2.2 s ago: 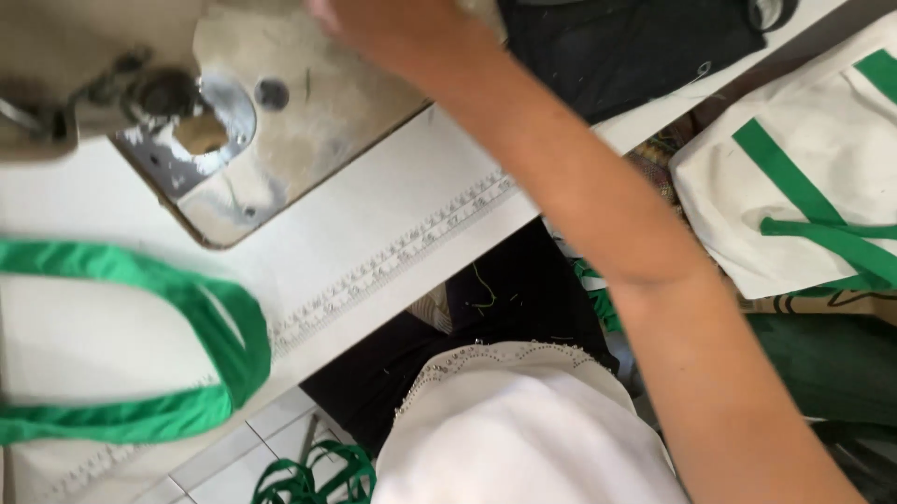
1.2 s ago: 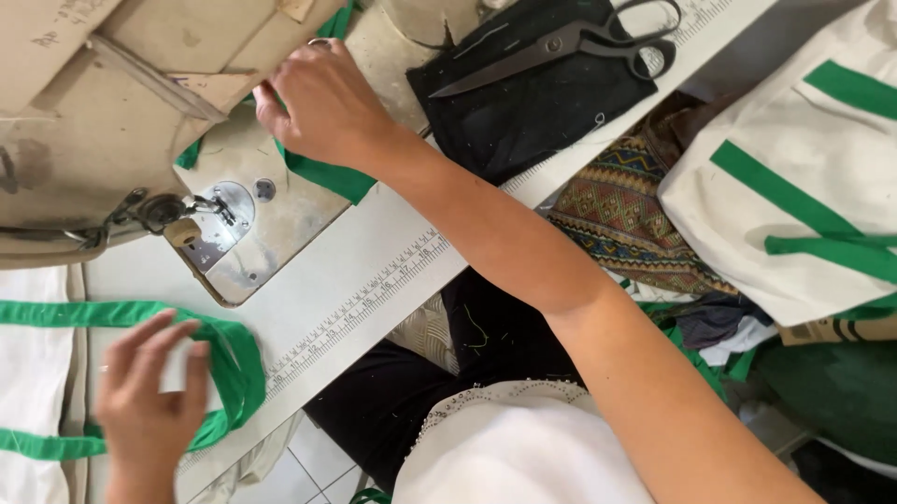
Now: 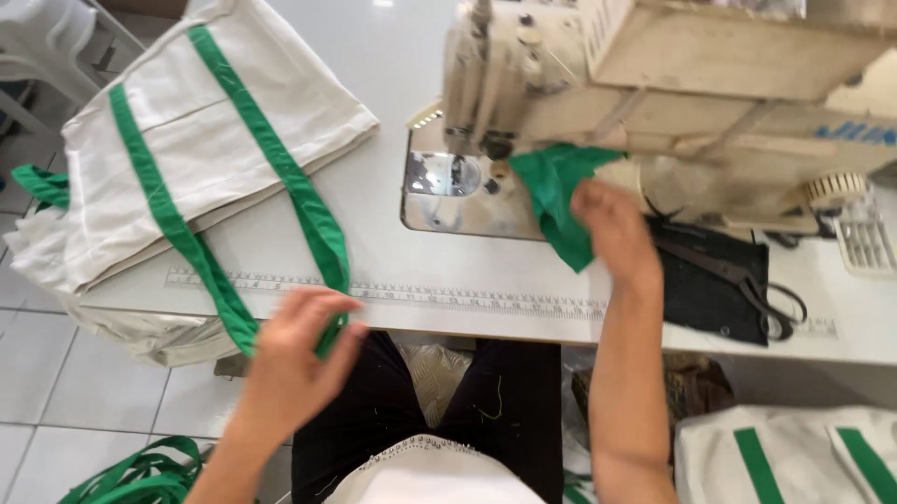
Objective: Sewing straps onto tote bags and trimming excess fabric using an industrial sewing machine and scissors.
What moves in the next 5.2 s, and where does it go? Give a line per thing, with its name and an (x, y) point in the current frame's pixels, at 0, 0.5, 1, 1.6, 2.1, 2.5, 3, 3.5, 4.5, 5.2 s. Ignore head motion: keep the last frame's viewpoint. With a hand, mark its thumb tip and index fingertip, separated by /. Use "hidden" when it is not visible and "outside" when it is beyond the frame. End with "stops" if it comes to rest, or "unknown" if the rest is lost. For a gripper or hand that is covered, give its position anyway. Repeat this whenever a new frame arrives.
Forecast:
black scissors: (729, 276) (729, 276) (729, 276) (729, 276) (729, 276) (729, 276) (729, 276) (729, 269) (745, 373) (496, 403)
green fabric strip: (568, 217) (477, 344) (447, 317) (447, 305) (445, 286) (464, 280) (446, 282) (437, 271) stops
left hand: (359, 323)/(357, 308) (442, 359)/(442, 355) (401, 349)/(398, 306) (360, 313)/(360, 293) (348, 271)/(337, 239) (370, 263)/(374, 242) (468, 315)/(471, 294) (452, 300)/(458, 281) (441, 294)/(444, 281) (447, 291)/(448, 279)
right hand: (575, 199)/(583, 216) (530, 323)/(525, 311) (539, 290)/(529, 282) (558, 299)/(560, 277) (550, 301)/(551, 285) (559, 300)/(560, 277) (591, 282)/(595, 261) (757, 319)/(752, 274) (755, 440)/(749, 430) (525, 461)/(509, 495)

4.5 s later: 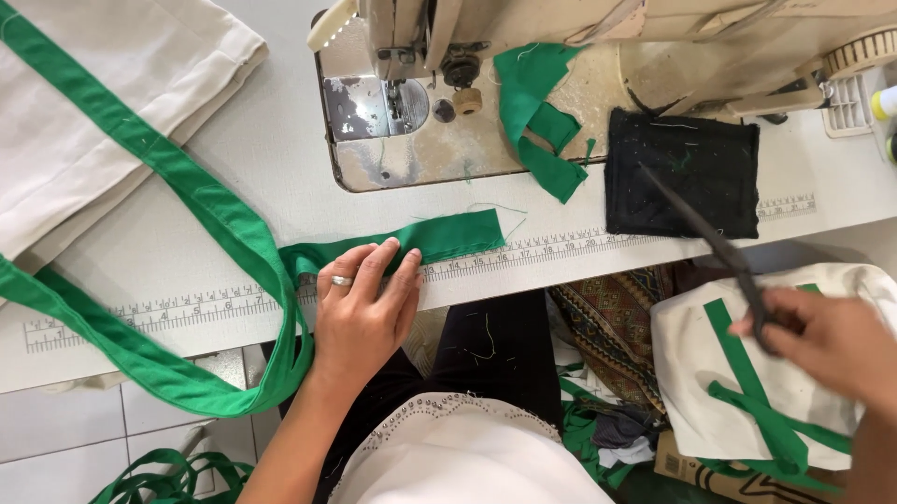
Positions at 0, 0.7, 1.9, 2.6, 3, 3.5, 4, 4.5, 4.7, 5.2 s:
black scissors: (737, 269) (504, 374) (486, 353) (480, 345) (483, 349) (486, 337) (489, 333) (523, 317) (535, 356) (522, 375)
small green fabric square: hidden hidden hidden hidden hidden hidden hidden (529, 200) (504, 200) (504, 200)
right hand: (749, 333)/(741, 322) (550, 432)/(533, 456) (500, 408)/(494, 423) (491, 401)/(488, 416) (485, 403)/(494, 419) (501, 388)/(499, 408) (513, 385)/(503, 406) (543, 372)/(533, 389) (567, 413)/(547, 431) (569, 426)/(549, 452)

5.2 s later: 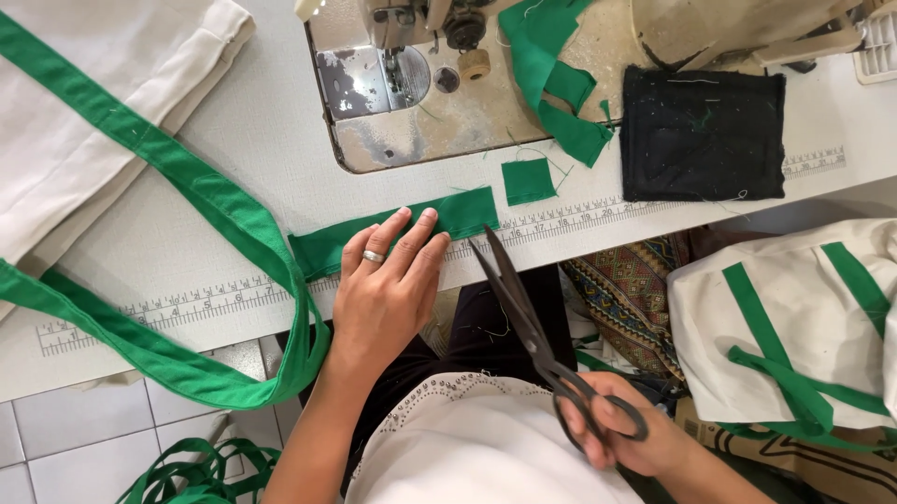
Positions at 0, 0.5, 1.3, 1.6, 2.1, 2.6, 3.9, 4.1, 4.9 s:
black scissors: (541, 353) (493, 321) (498, 321) (502, 325) (504, 306) (541, 332) (480, 303) (482, 305) (487, 299)
green fabric strip: (392, 231) (395, 231) (386, 228) (374, 234) (374, 232) (412, 211) (411, 216) (408, 216) (393, 219)
small green fabric square: hidden hidden (476, 203) (476, 203) (486, 187) (526, 175) stops
left hand: (438, 253)/(444, 240) (440, 254)/(444, 234) (437, 251)/(446, 226) (435, 247)/(442, 226) (433, 248)/(442, 226) (414, 251)/(418, 231) stops
right hand: (593, 403)/(572, 429) (509, 382)/(510, 396) (503, 382)/(519, 394) (513, 383)/(523, 402) (520, 368)/(522, 385) (580, 390)/(560, 408) (488, 367)/(492, 381) (492, 370)/(499, 383) (506, 359)/(504, 380)

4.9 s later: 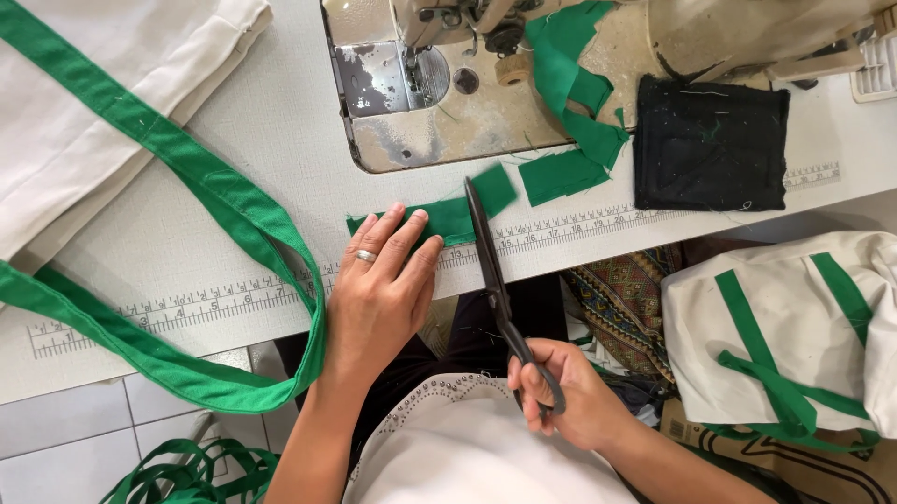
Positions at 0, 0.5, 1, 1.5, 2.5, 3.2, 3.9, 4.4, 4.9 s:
black scissors: (500, 305) (545, 328) (563, 303) (565, 389) (496, 325) (503, 330) (502, 315) (541, 324) (529, 351)
green fabric strip: (413, 224) (428, 233) (430, 235) (450, 227) (450, 229) (446, 227) (438, 229) (438, 212) (465, 232)
small green fabric square: (495, 189) (499, 156) stops
small green fabric square: hidden hidden hidden hidden hidden hidden (491, 217) (528, 203) (526, 203)
left hand: (434, 256)/(438, 242) (440, 262)/(449, 250) (442, 267)/(455, 250) (434, 266)/(445, 248) (431, 265)/(449, 249) (430, 266)/(449, 249) (428, 263)/(443, 254) (408, 257)/(418, 227) (422, 268)/(445, 248)
right hand: (521, 366)/(516, 386) (592, 379)/(572, 404) (603, 383)/(571, 382) (615, 440)/(605, 463) (506, 393)/(511, 407) (508, 404)/(523, 412) (510, 388)/(527, 398) (574, 395)/(559, 411) (563, 416)/(555, 426)

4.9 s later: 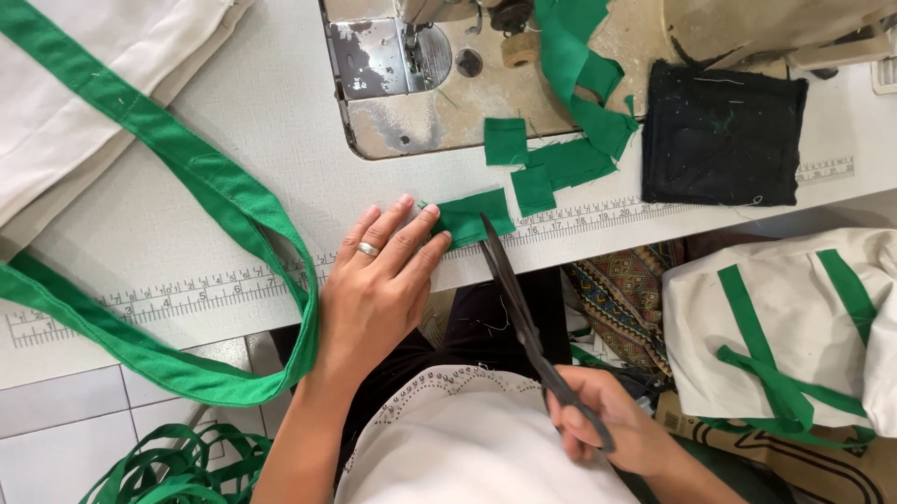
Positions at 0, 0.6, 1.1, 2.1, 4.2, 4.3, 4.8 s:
black scissors: (531, 343) (500, 320) (503, 322) (512, 307) (736, 104) stops
green fabric strip: (468, 220) (468, 220) (464, 222) (439, 230) (445, 242) (445, 242) (435, 243)
left hand: (423, 257)/(447, 236) (423, 256)/(447, 239) (424, 255)/(446, 239) (424, 256)/(438, 244) outside (454, 459)/(444, 470) (423, 236)/(420, 222)
right hand: (565, 411)/(556, 419) (512, 394)/(520, 403) (515, 395)/(529, 408) (544, 385)/(535, 395) (555, 165)/(561, 140) (568, 164)/(578, 136) (574, 172)/(577, 160)

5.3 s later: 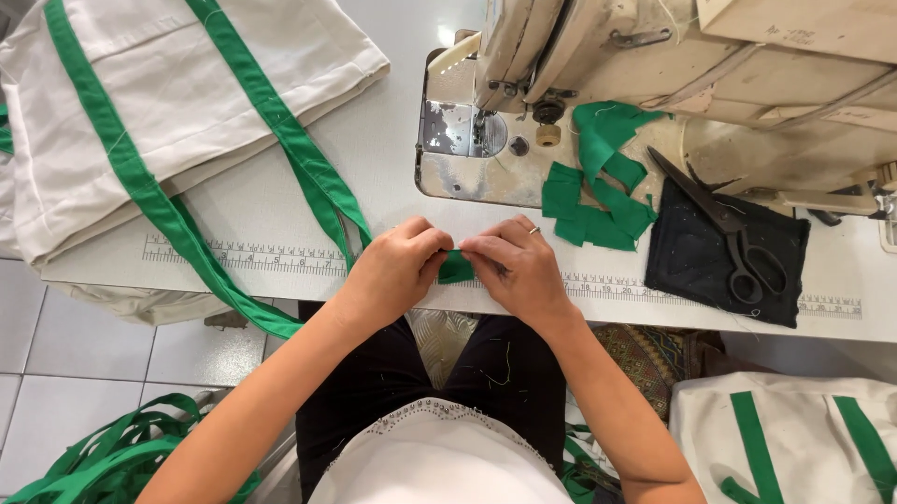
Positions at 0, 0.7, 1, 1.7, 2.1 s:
green fabric strip: (454, 266) (461, 262) (460, 249) (468, 181) (467, 170)
left hand: (441, 255)/(443, 251) (444, 271)/(451, 262) (448, 271)/(458, 243) (439, 202)/(460, 184) (446, 201)/(470, 176)
right hand: (467, 248)/(464, 248) (474, 249)/(469, 254) (478, 254)/(471, 251) (476, 211)/(477, 194) (481, 195)/(476, 193)

